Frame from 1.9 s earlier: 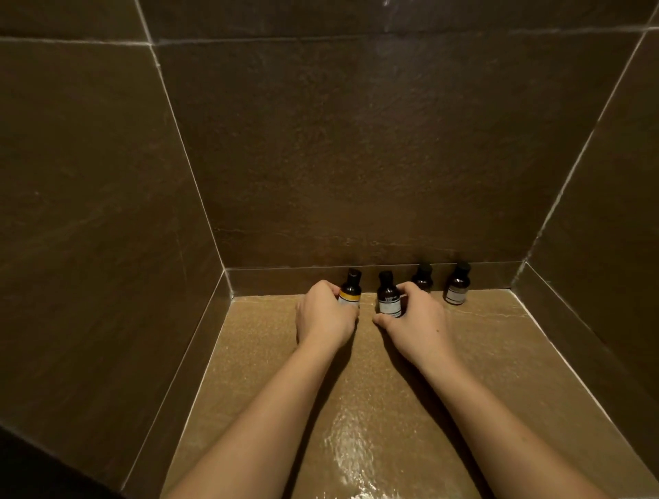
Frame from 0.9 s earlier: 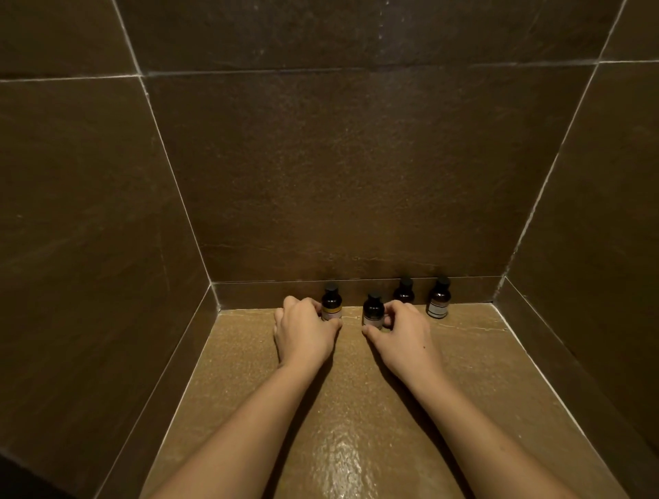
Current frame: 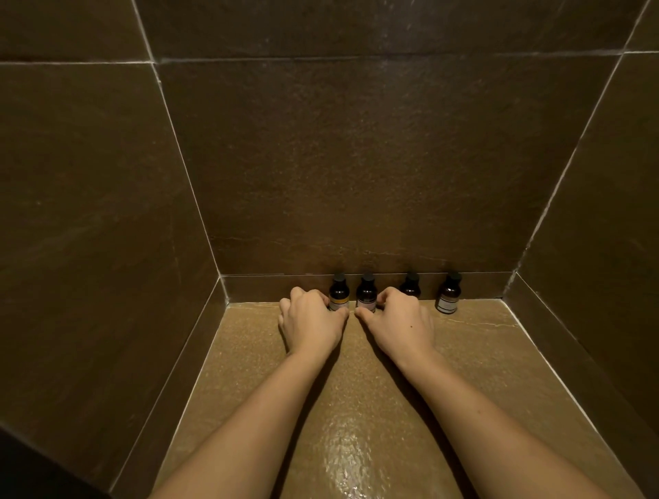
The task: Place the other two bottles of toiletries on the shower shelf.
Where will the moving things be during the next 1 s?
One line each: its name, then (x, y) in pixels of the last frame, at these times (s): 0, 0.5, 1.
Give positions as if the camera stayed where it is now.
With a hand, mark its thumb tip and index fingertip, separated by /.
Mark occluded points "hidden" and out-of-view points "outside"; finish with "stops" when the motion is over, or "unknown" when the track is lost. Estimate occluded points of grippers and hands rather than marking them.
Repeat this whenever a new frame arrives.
left hand: (347, 303)/(326, 299) (344, 308)/(320, 292) outside
right hand: (356, 303)/(376, 295) (355, 311)/(382, 292) outside

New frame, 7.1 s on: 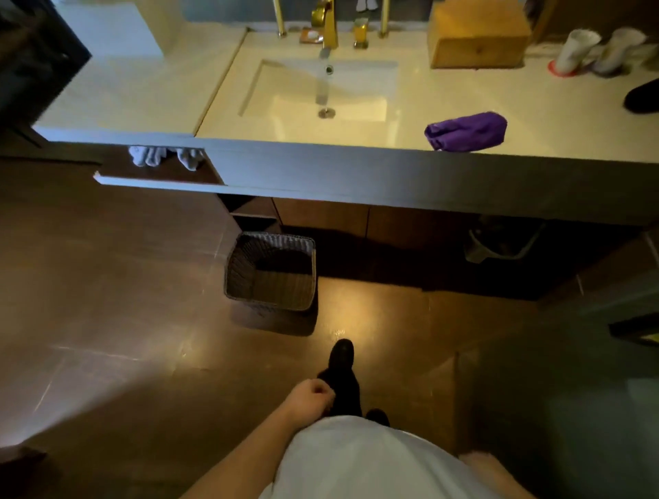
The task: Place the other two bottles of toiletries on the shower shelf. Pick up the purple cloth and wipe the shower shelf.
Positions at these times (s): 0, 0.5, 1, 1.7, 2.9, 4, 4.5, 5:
purple cloth: (466, 133) (466, 133) (466, 133) (463, 132) (449, 132) (452, 257) (372, 387) outside

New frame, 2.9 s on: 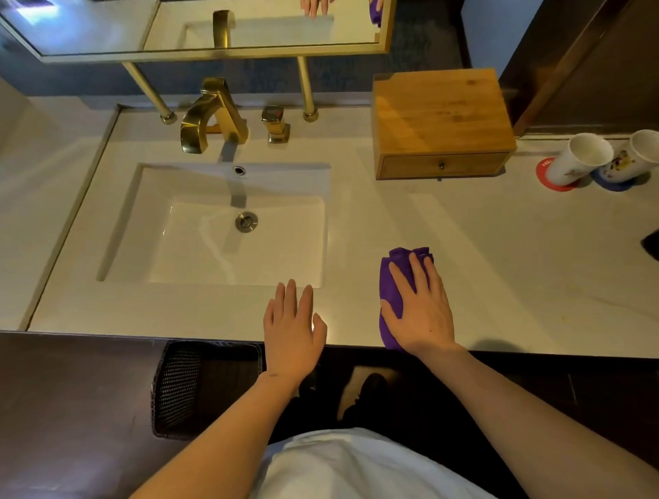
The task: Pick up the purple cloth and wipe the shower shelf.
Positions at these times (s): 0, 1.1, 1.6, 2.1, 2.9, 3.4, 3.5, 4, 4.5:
purple cloth: (405, 293) outside outside outside outside hidden hidden hidden hidden
left hand: (315, 316)/(306, 290) (309, 436)/(318, 428) unknown
right hand: (385, 301)/(399, 264) outside outside outside unknown

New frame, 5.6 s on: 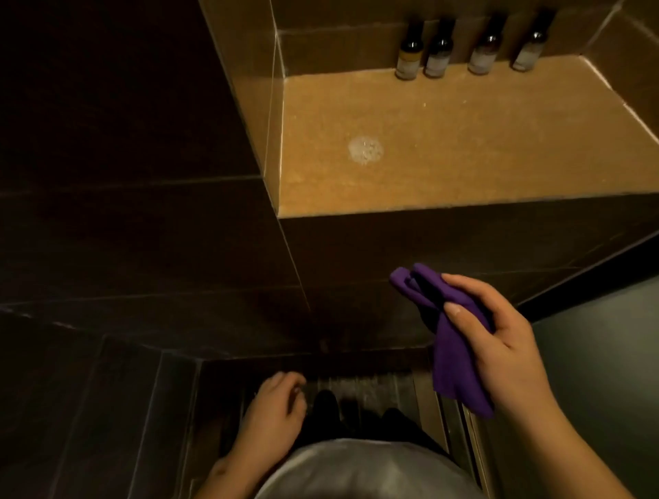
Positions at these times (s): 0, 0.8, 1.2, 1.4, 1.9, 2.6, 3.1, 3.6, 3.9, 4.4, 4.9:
purple cloth: (451, 337) (372, 137) (392, 146) (429, 128) (299, 158) (301, 141) (386, 187) (317, 139) (398, 172) (364, 135) (315, 154)
left hand: (300, 395)/(308, 387) (348, 241)/(340, 191) (347, 236)/(338, 198) (348, 239)/(338, 197) (293, 263)/(249, 207) (312, 260)/(285, 199) (349, 271)/(325, 211) (359, 261)/(310, 207) (350, 267)/(324, 219) (353, 267)/(327, 213) (345, 269)/(328, 218)
right hand: (449, 307)/(442, 276) (364, 109)/(346, 79) (377, 143)/(370, 107) (416, 118)/(417, 87) (286, 140)/(290, 104) (293, 124)/(289, 93) (384, 188)/(370, 143) (298, 135)/(301, 101) (387, 174)/(378, 130) (343, 127)/(350, 96) (305, 147)/(295, 115)

